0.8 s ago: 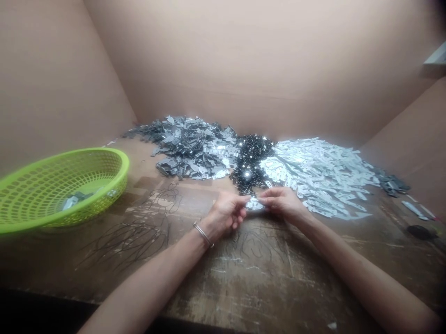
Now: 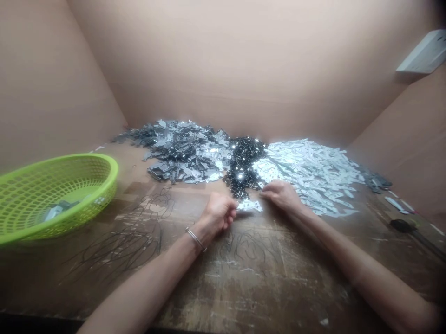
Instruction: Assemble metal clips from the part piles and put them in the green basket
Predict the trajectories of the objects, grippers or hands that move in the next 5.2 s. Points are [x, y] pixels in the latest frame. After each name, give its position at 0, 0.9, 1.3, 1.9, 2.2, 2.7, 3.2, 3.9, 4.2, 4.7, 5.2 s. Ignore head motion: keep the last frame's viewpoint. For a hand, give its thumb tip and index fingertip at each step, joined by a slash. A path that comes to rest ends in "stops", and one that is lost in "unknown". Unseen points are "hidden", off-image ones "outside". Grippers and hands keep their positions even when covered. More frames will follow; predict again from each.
grey metal clip plate: [245, 205] [244, 205] [244, 204] [241, 202] [236, 196] [237, 197] [239, 200] [244, 206] stops
shiny silver clip lever: [258, 207] [258, 207] [258, 207] [258, 207] [248, 202] [268, 203] [265, 198] [258, 194] [254, 202] [250, 202] [248, 203]
left hand: [239, 205]/[235, 210] [239, 206]/[236, 210] [238, 205]/[236, 209] [235, 202]/[232, 206] [231, 196]/[227, 201] [232, 197]/[228, 201] [232, 199]/[229, 203] [236, 205]/[232, 208] stops
right hand: [263, 192]/[262, 193] [257, 204]/[256, 206] [256, 206]/[255, 209] [261, 199]/[260, 199] [251, 204]/[252, 200] [268, 196]/[256, 187] [272, 202]/[264, 197] [272, 197]/[268, 195] [266, 203]/[262, 196] [262, 203]/[258, 197] [259, 204]/[257, 198]

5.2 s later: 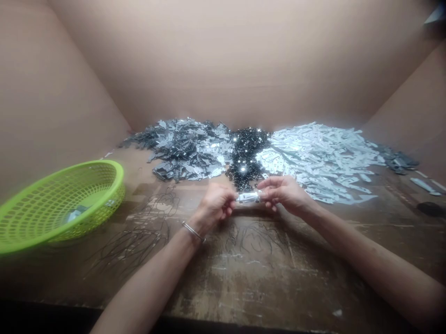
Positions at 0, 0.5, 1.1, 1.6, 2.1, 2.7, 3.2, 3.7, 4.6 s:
grey metal clip plate: [246, 199] [245, 196] [248, 201] [255, 206] [251, 202] [193, 177] [10, 133] hidden hidden
shiny silver clip lever: [250, 196] [248, 194] [251, 201] [257, 205] [253, 202] [195, 177] hidden hidden hidden
left hand: [239, 197]/[234, 201] [239, 194]/[234, 197] [253, 201]/[248, 205] [255, 204]/[251, 205] [254, 201]/[245, 205] [193, 166]/[192, 179] [19, 128]/[23, 158] [229, 193]/[222, 198] [227, 164]/[228, 166]
right hand: [261, 196]/[259, 191] [258, 198]/[259, 198] [256, 200]/[263, 207] [262, 205]/[268, 207] [255, 202]/[261, 207] [254, 199]/[252, 202] unknown

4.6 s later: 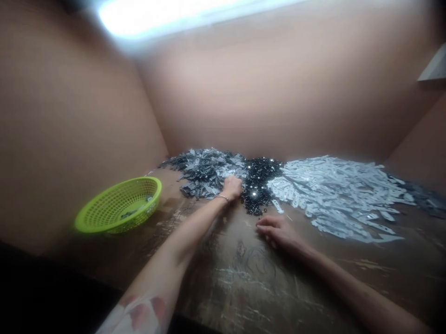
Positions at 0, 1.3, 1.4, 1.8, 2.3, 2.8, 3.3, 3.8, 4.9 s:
grey metal clip plate: hidden [257, 225] [261, 226] [265, 215] [258, 210] [259, 211] [256, 216] [250, 213] [253, 210]
left hand: [242, 188]/[242, 189] [256, 221]/[249, 226] [258, 223]/[252, 227] [258, 215]/[254, 216] [253, 210]/[249, 212] [252, 212]/[250, 214] [253, 214]/[251, 219] [251, 212]/[249, 216] [248, 211]/[246, 215]
right hand: [260, 227]/[258, 229] [263, 224]/[263, 229] [265, 225]/[266, 230] [276, 198]/[274, 202] [273, 195]/[274, 198] [283, 189]/[282, 196] [263, 202]/[264, 204] [255, 216]/[252, 216] [276, 197]/[275, 199]

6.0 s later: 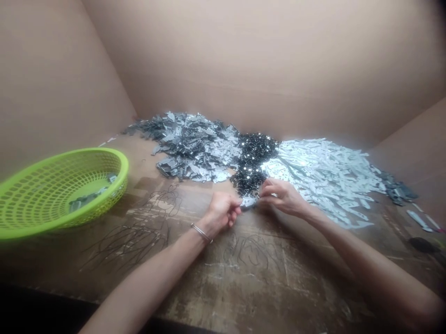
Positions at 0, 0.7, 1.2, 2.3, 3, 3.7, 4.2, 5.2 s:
grey metal clip plate: [247, 201] [247, 202] [248, 200] [249, 199] [249, 200] [249, 200] [249, 200] [255, 208]
shiny silver clip lever: hidden hidden hidden hidden hidden [283, 180] [271, 216] [285, 219]
right hand: [261, 199]/[262, 200] [257, 202]/[262, 205] [281, 187]/[281, 189] [278, 176]/[283, 181] [273, 175]/[275, 178] [289, 186]/[281, 180] [273, 218]/[276, 215] [288, 227]/[281, 215]

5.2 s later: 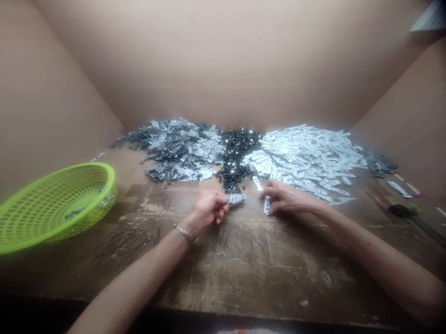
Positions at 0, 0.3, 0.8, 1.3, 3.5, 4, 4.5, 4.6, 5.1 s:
shiny silver clip lever: [267, 205] [267, 207] [267, 195] [249, 196] [236, 192] [233, 194] [235, 197] [237, 197] [232, 192]
right hand: [269, 212]/[264, 202] [274, 206]/[273, 204] [275, 195]/[273, 197] [256, 196]/[258, 196] [239, 190]/[243, 194] [240, 194]/[246, 203] [241, 195]/[248, 202] [243, 196]/[247, 202] [238, 189]/[243, 197]

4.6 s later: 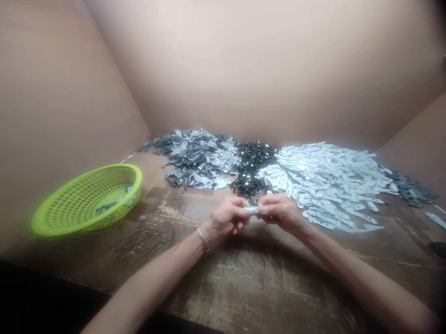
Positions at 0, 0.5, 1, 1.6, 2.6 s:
grey metal clip plate: [250, 211] [245, 205] [242, 200] [204, 188] hidden
shiny silver clip lever: [252, 210] [247, 204] [245, 199] [207, 187] hidden
left hand: [253, 214]/[250, 213] [249, 206]/[245, 208] [238, 195]/[234, 201] [195, 186]/[192, 189] [236, 195]/[231, 203]
right hand: [259, 210]/[263, 216] [253, 202]/[258, 211] [251, 199]/[256, 205] [248, 201]/[252, 213] [243, 210]/[249, 221]

